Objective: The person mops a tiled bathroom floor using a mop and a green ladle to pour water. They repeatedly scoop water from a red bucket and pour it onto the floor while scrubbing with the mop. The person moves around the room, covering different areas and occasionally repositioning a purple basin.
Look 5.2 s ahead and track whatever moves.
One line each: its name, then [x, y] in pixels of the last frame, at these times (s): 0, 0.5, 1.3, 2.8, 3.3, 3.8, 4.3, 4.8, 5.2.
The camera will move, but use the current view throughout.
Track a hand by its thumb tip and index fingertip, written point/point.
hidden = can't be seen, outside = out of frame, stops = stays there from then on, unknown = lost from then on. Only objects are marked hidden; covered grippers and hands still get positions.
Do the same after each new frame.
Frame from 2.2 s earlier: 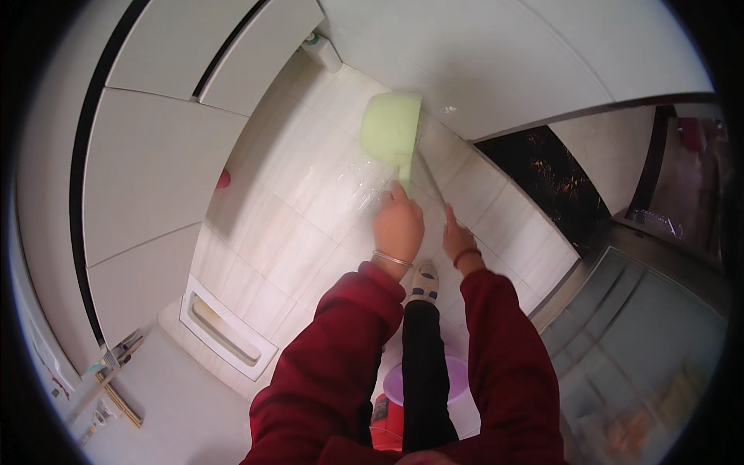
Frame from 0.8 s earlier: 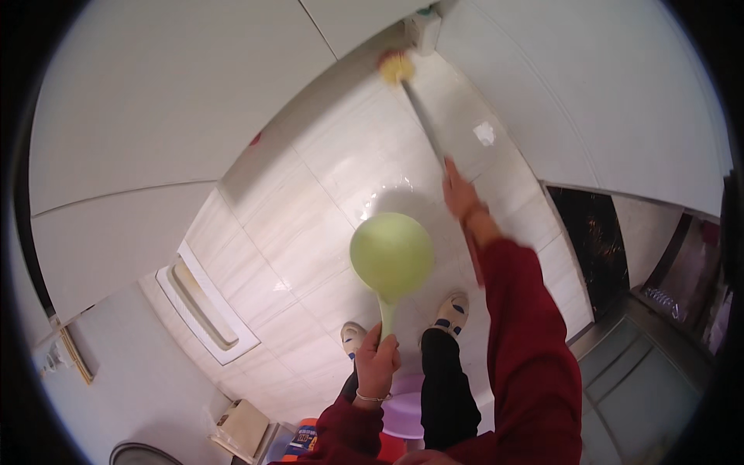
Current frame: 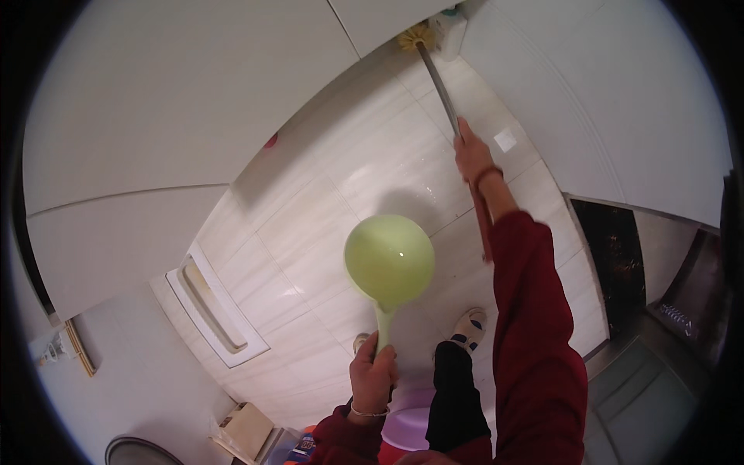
green plastic water ladle: [389, 263] [384, 262] [386, 260] [393, 271] [397, 275] [398, 282] [380, 291] [356, 320] [321, 335]
long-handled brush with yellow and red bristles: [452, 119] [447, 123] [430, 174] [498, 184] [490, 177] [490, 219] [447, 259] [468, 273] [489, 269]
left hand: [389, 348]/[390, 335] [382, 346]/[384, 334] [384, 340]/[387, 329] [384, 354]/[387, 340] [388, 358]/[390, 341] [388, 362]/[391, 349] [383, 364]/[381, 349] [359, 391]/[364, 381] [327, 402]/[334, 408]
right hand: [453, 141]/[459, 124] [451, 144]/[457, 127] [447, 203]/[446, 178] [503, 228]/[512, 202] [497, 224]/[501, 199] [494, 270]/[505, 246] [462, 306]/[467, 281] [477, 321]/[488, 300] [488, 306]/[498, 283]

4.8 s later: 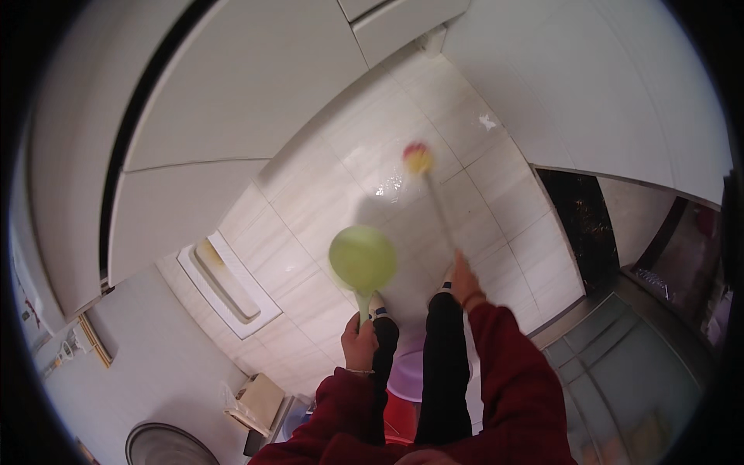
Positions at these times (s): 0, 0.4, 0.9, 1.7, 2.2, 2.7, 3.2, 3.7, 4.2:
green plastic water ladle: [363, 263] [339, 274] [294, 334] [395, 446] [399, 435] [392, 457] outside [252, 403] [283, 280]
long-handled brush with yellow and red bristles: [445, 227] [462, 224] [477, 251] [462, 252] [427, 240] [429, 241] [436, 250] [454, 172] [440, 191]
left hand: [369, 320]/[372, 314] [346, 330]/[352, 335] [310, 386]/[316, 375] [403, 445]/[410, 445] [405, 435]/[405, 430] [407, 464]/[409, 459] outside [292, 436]/[300, 431] [314, 339]/[319, 335]
right hand: [456, 265]/[462, 246] [464, 253]/[471, 236] [489, 272]/[484, 256] [484, 265]/[474, 251] [441, 256]/[436, 235] [441, 256]/[438, 236] [447, 269]/[444, 249] [455, 189]/[458, 173] [455, 225]/[455, 204]

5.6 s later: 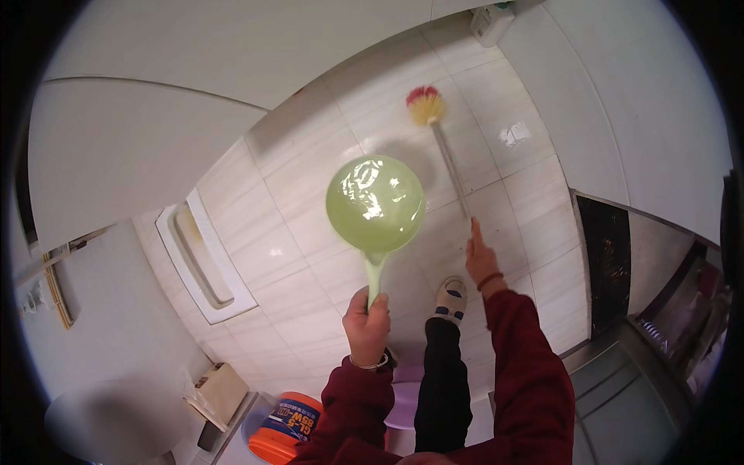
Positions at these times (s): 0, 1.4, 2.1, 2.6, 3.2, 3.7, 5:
green plastic water ladle: [375, 209] [323, 188] [279, 218] [274, 221] [262, 236] [259, 242] [270, 243]
long-handled brush with yellow and red bristles: [459, 193] [426, 212] [467, 106] [424, 125] [367, 177] [371, 207] [376, 213]
left hand: [382, 297]/[383, 292] [336, 282]/[341, 277] [297, 296]/[304, 292] [292, 300]/[300, 296] [281, 310]/[289, 304] [284, 315]/[291, 310] [296, 314]/[302, 311]
right hand: [465, 252]/[474, 228] [446, 268]/[450, 241] [467, 124]/[475, 109] [428, 160]/[433, 141] [380, 200]/[379, 177] [393, 242]/[393, 220] [396, 251]/[392, 226]

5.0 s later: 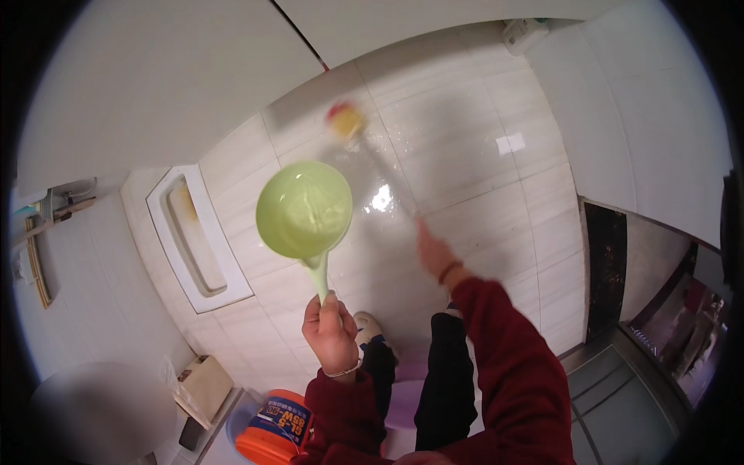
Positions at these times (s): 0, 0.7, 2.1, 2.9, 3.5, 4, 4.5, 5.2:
green plastic water ladle: [306, 215] [279, 225] [351, 198] [499, 276] [540, 277] [561, 250] [579, 267] [572, 306]
long-handled brush with yellow and red bristles: [405, 200] [379, 187] [535, 223] [563, 279] [553, 284] [545, 279] [544, 300] [538, 365]
left hand: [329, 297]/[336, 295] [310, 298]/[318, 303] [359, 284]/[365, 286] [457, 352]/[454, 345] [504, 341]/[495, 339] [534, 290]/[518, 296] [552, 301]/[543, 303] [543, 338]/[535, 336]
right hand: [421, 241]/[420, 215] [401, 225]/[395, 199] [524, 261]/[537, 248] [553, 310]/[564, 296] [540, 319]/[552, 300] [527, 315]/[541, 300] [523, 330]/[535, 320] [522, 372]/[530, 370]

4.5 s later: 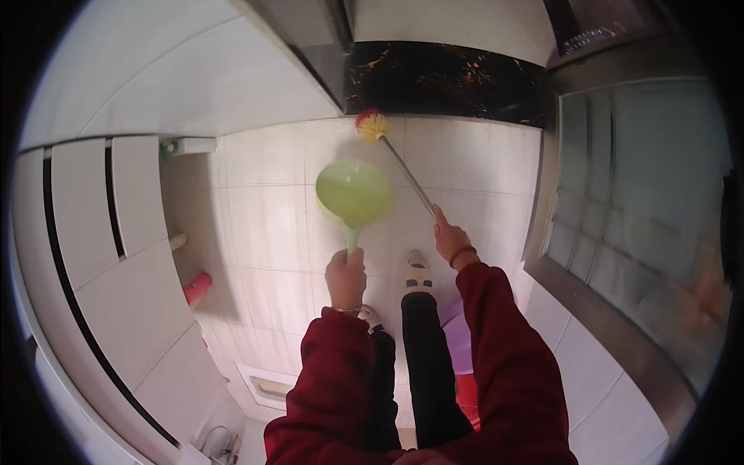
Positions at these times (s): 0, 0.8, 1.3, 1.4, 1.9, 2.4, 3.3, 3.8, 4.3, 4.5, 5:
green plastic water ladle: [353, 196] [390, 218] [381, 223] [387, 219] [371, 212] [380, 214] [397, 216] [417, 200] [471, 183] [482, 181] [419, 222]
long-handled brush with yellow and red bristles: [424, 198] [512, 216] [483, 214] [484, 206] [417, 217] [465, 213] [426, 251] [483, 221] [499, 212] [485, 228] [461, 234]
left hand: [359, 251]/[361, 257] [382, 279]/[383, 280] [375, 287]/[377, 289] [374, 285]/[377, 287] [367, 278]/[368, 278] [375, 281]/[376, 282] [387, 280]/[384, 280] [411, 262]/[401, 266] [469, 240]/[455, 244] [479, 237]/[465, 240] [404, 288]/[398, 283]
right hand: [439, 235]/[443, 214] [503, 241]/[513, 228] [470, 238]/[482, 224] [469, 230]/[481, 218] [423, 250]/[428, 228] [467, 248]/[472, 225] [437, 282]/[443, 261] [477, 254]/[487, 235] [489, 244]/[498, 231] [480, 253]/[491, 240] [465, 265]/[474, 249]

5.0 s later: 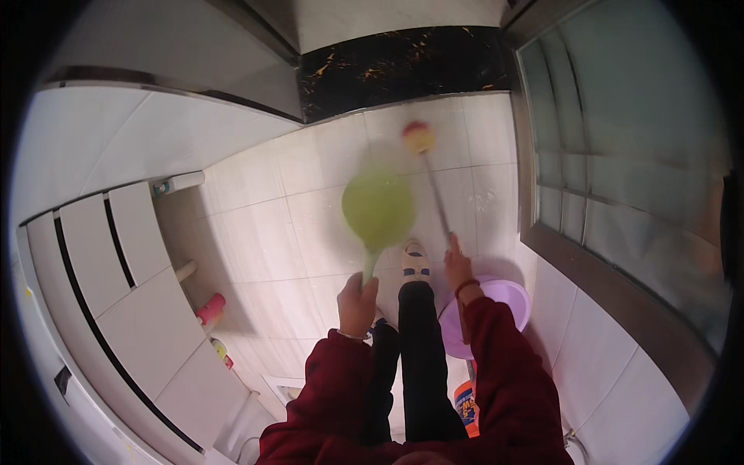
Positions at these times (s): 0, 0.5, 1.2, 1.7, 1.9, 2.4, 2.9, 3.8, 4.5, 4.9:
green plastic water ladle: [378, 212] [310, 261] [310, 284] [291, 289] [286, 287] [278, 290] [277, 295] [274, 263] [274, 265] [271, 274]
long-handled brush with yellow and red bristles: [442, 215] [391, 240] [382, 199] [303, 199] [327, 204] [332, 222] [340, 231] [351, 216] [349, 265] [353, 256]
left hand: [372, 279]/[369, 275] [324, 320]/[329, 319] [324, 338]/[330, 334] [309, 342]/[315, 338] [306, 339]/[313, 339] [303, 332]/[311, 332] [304, 336]/[311, 336] [299, 309]/[307, 308] [306, 300]/[305, 306] [297, 315]/[304, 318]
right hand: [451, 247]/[459, 228] [409, 263]/[407, 240] [403, 240]/[402, 220] [325, 215]/[319, 198] [347, 224]/[345, 209] [361, 239]/[355, 222] [366, 251]/[357, 234] [379, 248]/[369, 229] [380, 281]/[369, 263] [382, 272]/[370, 254]

